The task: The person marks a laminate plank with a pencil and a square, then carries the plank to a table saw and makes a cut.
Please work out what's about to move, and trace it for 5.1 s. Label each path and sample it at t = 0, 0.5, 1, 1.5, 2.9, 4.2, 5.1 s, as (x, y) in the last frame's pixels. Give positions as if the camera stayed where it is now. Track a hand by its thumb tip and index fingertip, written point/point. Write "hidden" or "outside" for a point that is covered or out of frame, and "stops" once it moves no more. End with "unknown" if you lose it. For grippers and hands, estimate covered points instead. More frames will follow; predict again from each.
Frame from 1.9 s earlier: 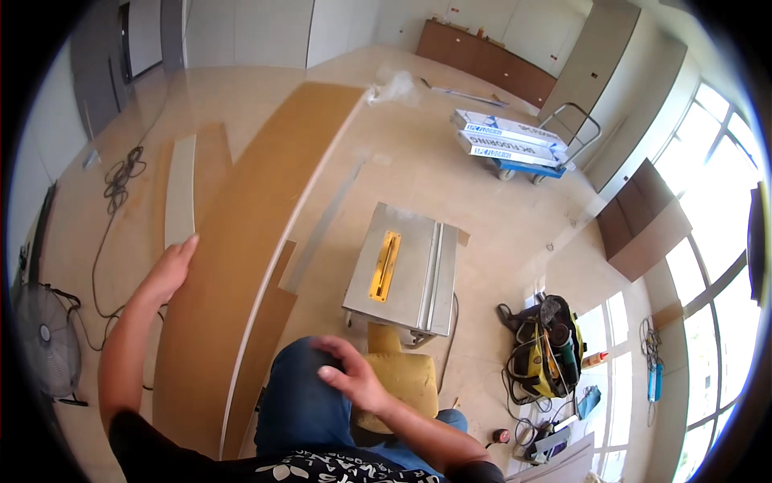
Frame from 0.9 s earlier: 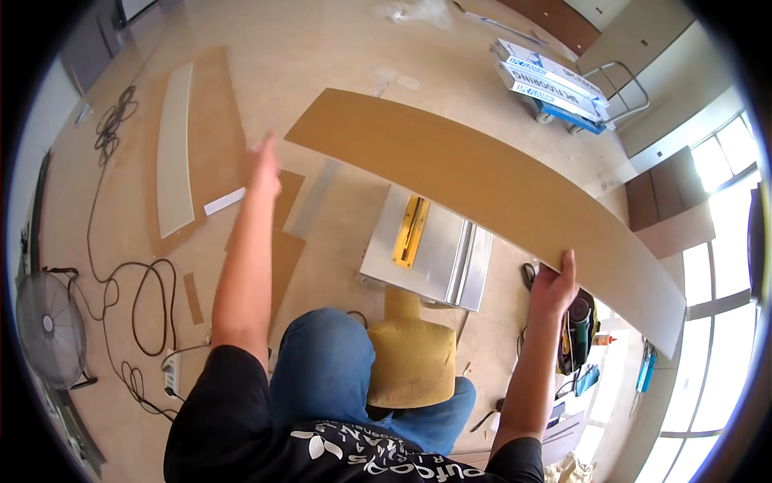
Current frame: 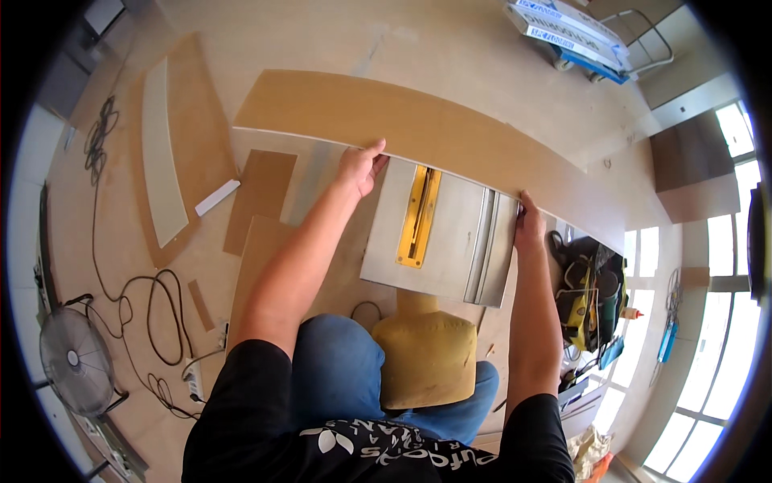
wood-look laminate plank: (444, 135) (441, 138) (443, 140) (441, 142) (433, 162) (427, 185) (421, 201)
left hand: (382, 141)/(379, 135) (381, 143)/(380, 138) (381, 145)/(380, 141) (381, 146)/(377, 141) (375, 168)/(373, 162) (367, 194)/(365, 190) (362, 211)/(362, 206)
right hand: (526, 190)/(523, 189) (527, 193)/(525, 195) (528, 195)/(524, 197) (526, 197)/(525, 199) (524, 218)/(523, 216) (519, 242)/(516, 243) (517, 260)/(514, 257)

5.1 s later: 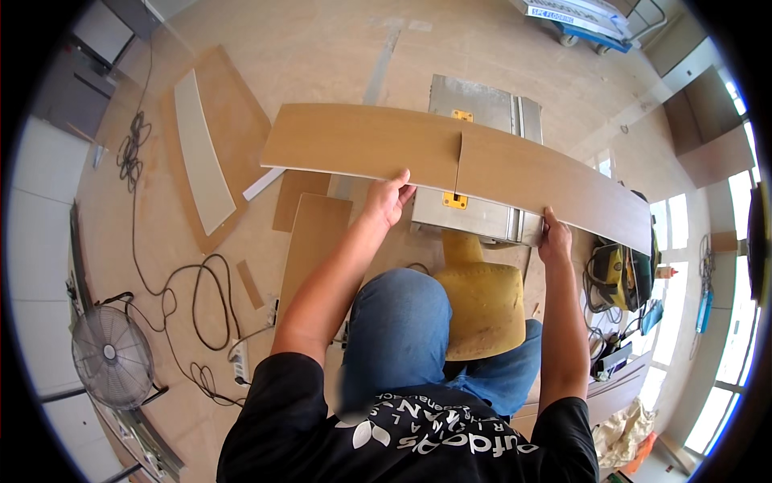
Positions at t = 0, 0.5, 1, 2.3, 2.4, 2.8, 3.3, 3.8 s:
wood-look laminate plank: (456, 156) (456, 160) (453, 166) (313, 108) (299, 126) (270, 198) (239, 312) (232, 309)
long laminate offcut: hidden hidden hidden (598, 392) (598, 411) hidden hidden hidden
left hand: (404, 170)/(404, 167) (404, 176)/(403, 173) (403, 183)/(402, 179) (322, 124)/(329, 126) (309, 139)/(317, 140) (309, 200)/(307, 204) (266, 289)/(267, 292) (274, 305)/(271, 312)
right hand: (548, 208)/(546, 207) (548, 212)/(545, 214) (548, 217)/(545, 222) (600, 422)/(600, 414) (598, 438)/(596, 432) (584, 394)/(585, 393) (593, 339)/(595, 334) (589, 329)/(590, 322)

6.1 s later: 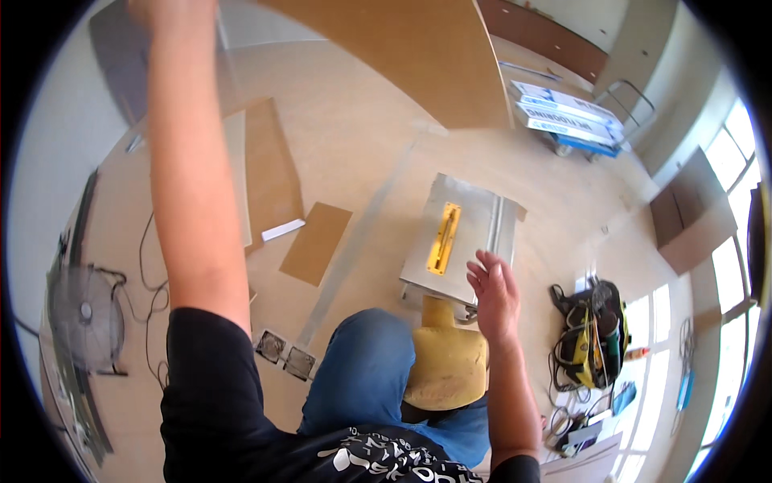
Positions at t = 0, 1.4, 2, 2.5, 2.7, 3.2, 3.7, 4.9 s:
wood-look laminate plank: (398, 42) (418, 192) (417, 190) (415, 189) (413, 190) (413, 192) (411, 196) (404, 203)
right hand: (500, 266)/(487, 255) (522, 240)/(520, 246) (521, 241)/(524, 247) (521, 239)/(524, 243) (521, 240)/(526, 242) (521, 242)/(525, 244) (520, 247)/(525, 249) (519, 258)/(522, 261)

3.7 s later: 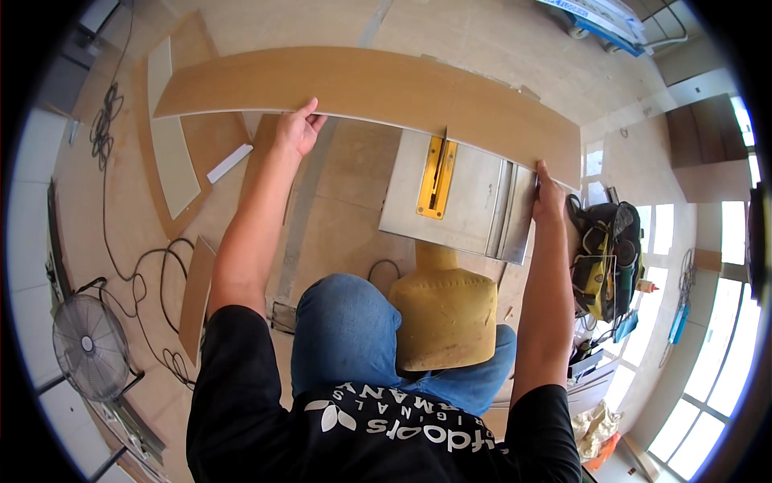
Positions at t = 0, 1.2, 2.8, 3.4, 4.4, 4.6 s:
wood-look laminate plank: (380, 87) (368, 99) (362, 127) (359, 138) (351, 158) (348, 156)
left hand: (314, 99)/(310, 91) (309, 113)/(306, 104) (299, 143)/(298, 132) (297, 154)/(292, 141) (288, 174)/(284, 159) (287, 172)/(283, 158)
right hand: (539, 161)/(543, 160) (538, 177)/(540, 178) (534, 207)/(533, 207) (531, 219)/(529, 218) (531, 232)/(527, 245) (526, 234)/(524, 240)

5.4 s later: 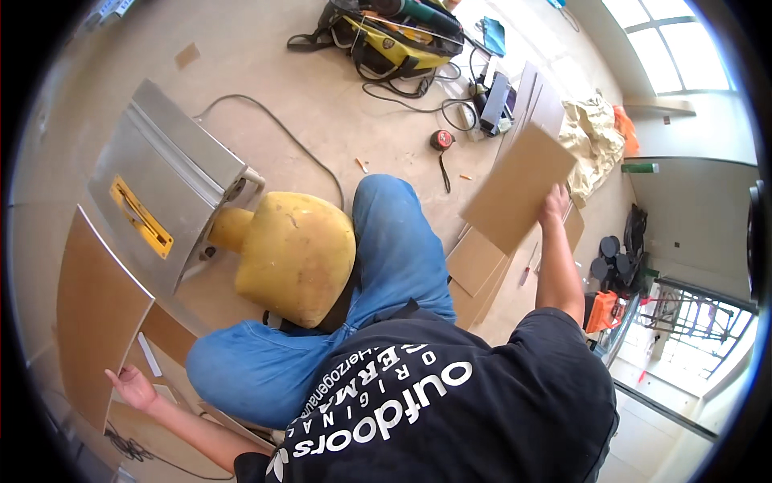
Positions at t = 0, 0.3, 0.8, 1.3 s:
wood-look laminate plank: (96, 314) (110, 335) (139, 352) (106, 376)
short laminate offcut: (519, 187) (502, 227) hidden hidden
left hand: (108, 376)/(104, 360) (118, 393)/(114, 375) (150, 413)/(134, 405) (140, 387)/(128, 379)
right hand: (544, 183)/(544, 183) (536, 218)/(536, 223) (175, 37)/(178, 29) (129, 60)/(139, 60)

